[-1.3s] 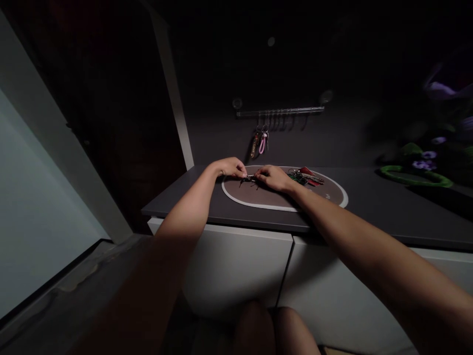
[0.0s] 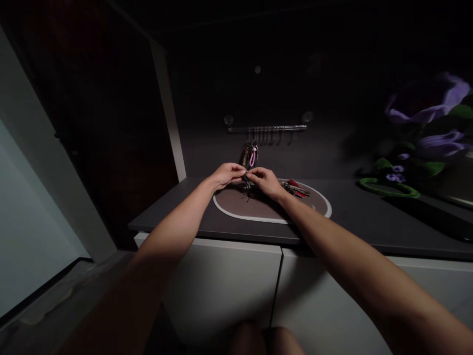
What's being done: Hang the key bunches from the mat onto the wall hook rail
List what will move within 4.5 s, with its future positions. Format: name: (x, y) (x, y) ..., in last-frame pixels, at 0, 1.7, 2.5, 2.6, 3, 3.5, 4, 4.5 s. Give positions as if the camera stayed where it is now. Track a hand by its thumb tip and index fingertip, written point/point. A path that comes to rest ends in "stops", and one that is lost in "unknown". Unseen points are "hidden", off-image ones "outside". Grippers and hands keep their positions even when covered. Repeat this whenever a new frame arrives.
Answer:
small key bunch with dark keys: (246, 180) (260, 146) (259, 151) stops
left hand: (247, 172)/(245, 171) (250, 172)/(251, 174) (248, 172)/(249, 174) (247, 172)/(249, 173) (246, 172)/(248, 172) (248, 172)/(251, 170) (255, 180)/(258, 180) (253, 186)/(257, 187)
right hand: (247, 175)/(246, 175) (261, 136)/(259, 139) (261, 143)/(260, 143) (261, 144)/(260, 144) (262, 149)/(262, 146) (262, 158)/(262, 153) (267, 174)/(264, 169) (268, 180)/(261, 174)

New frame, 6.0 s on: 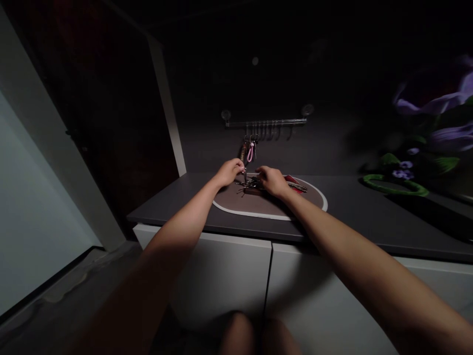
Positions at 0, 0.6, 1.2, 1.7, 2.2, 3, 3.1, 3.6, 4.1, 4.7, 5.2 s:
small key bunch with silver and black keys: (245, 176) (249, 175) (251, 175) (253, 173) (262, 152) (260, 141) stops
left hand: (243, 167)/(244, 170) (248, 166)/(246, 167) (252, 166)/(249, 167) (254, 166)/(251, 166) (249, 164)/(250, 168) (246, 167)/(248, 170) (246, 167)/(248, 170) (244, 168)/(247, 170) (245, 169)/(248, 170) (248, 182)/(249, 179) (245, 181)/(246, 182)
right hand: (259, 176)/(254, 172) (254, 169)/(252, 166) (254, 171)/(251, 171) (256, 168)/(254, 170) (264, 148)/(264, 150) (264, 132)/(261, 134) (264, 133)/(261, 135) (264, 137)/(262, 139) (265, 142)/(261, 141) (265, 170)/(262, 167) (260, 174)/(257, 172)

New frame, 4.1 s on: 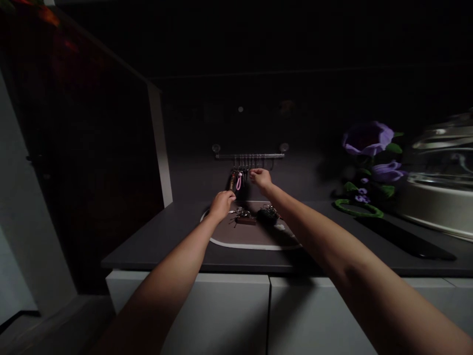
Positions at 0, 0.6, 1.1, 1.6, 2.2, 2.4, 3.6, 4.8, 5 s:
metal key bunch on a ring: (235, 212) (235, 212) (235, 211) (233, 208) (239, 205) (240, 205) (245, 200) (249, 176) (250, 173)
left hand: (234, 198)/(237, 199) (238, 211)/(238, 208) (234, 210)/(235, 211) (233, 200)/(234, 203) (229, 189)/(230, 193) (229, 188)/(231, 193) (234, 192)/(236, 197) (237, 199)/(239, 203) (237, 199)/(239, 203)
right hand: (250, 173)/(247, 171) (253, 199)/(249, 196) (248, 202)/(245, 200) (247, 201)/(243, 200) (244, 201)/(241, 199) (240, 200)/(240, 198) (248, 192)/(247, 194) unknown

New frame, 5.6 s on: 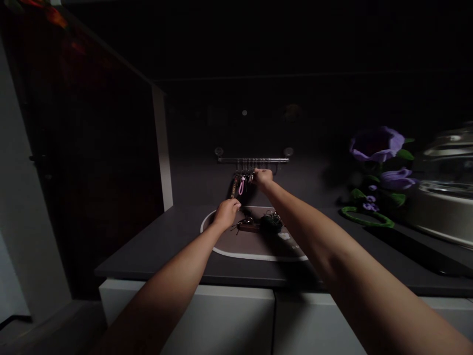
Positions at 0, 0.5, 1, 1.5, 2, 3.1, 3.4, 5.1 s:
key bunch with black-headed key: (249, 220) (249, 220) (249, 220) (249, 220) (248, 216) (250, 207) (254, 204) hidden
left hand: (239, 204)/(241, 209) (238, 205)/(240, 208) (237, 204)/(240, 204) (242, 203)/(245, 202) (249, 211)/(250, 210) (247, 199)/(248, 200) (249, 196)/(249, 196) (246, 193)/(248, 195)

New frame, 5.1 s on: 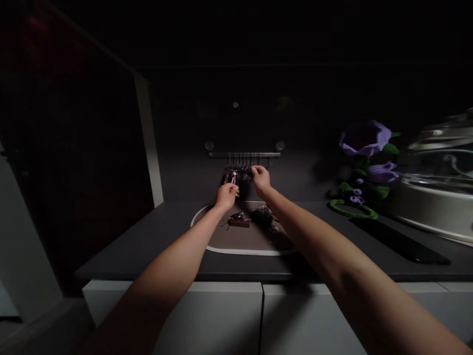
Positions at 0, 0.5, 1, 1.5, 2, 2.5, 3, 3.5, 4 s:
key bunch with brown leather fob: (239, 222) (239, 222) (239, 222) (239, 222) (239, 222) (237, 219) (239, 217) (241, 211) (246, 210)
left hand: (237, 187)/(240, 189) (237, 189)/(239, 190) (237, 189)/(239, 191) (241, 198)/(242, 198) (239, 214)/(241, 213) (238, 212)/(239, 213) (237, 202)/(239, 204) (237, 193)/(239, 193) (242, 192)/(243, 192)

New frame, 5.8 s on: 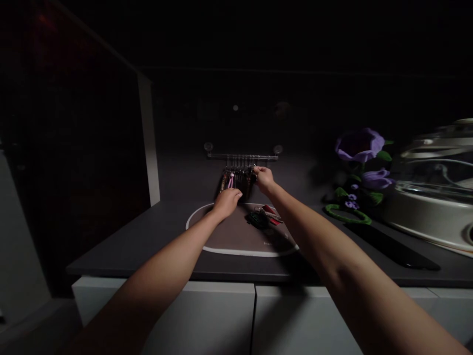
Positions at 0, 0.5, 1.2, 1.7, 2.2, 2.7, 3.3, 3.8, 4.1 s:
left hand: (241, 194)/(243, 197) (240, 194)/(242, 197) (240, 197)/(242, 198) (245, 200)/(247, 201) (246, 203)/(249, 202) (249, 198)/(252, 196) (253, 208)/(254, 207) (255, 212)/(252, 218) (255, 211)/(252, 215)
right hand: (250, 165)/(252, 170) (251, 167)/(251, 168) (250, 170)/(251, 173) (253, 176)/(251, 171) (256, 182)/(253, 177) (262, 187)/(261, 180) (267, 202)/(262, 198) (263, 205)/(258, 204) (263, 205)/(258, 204)

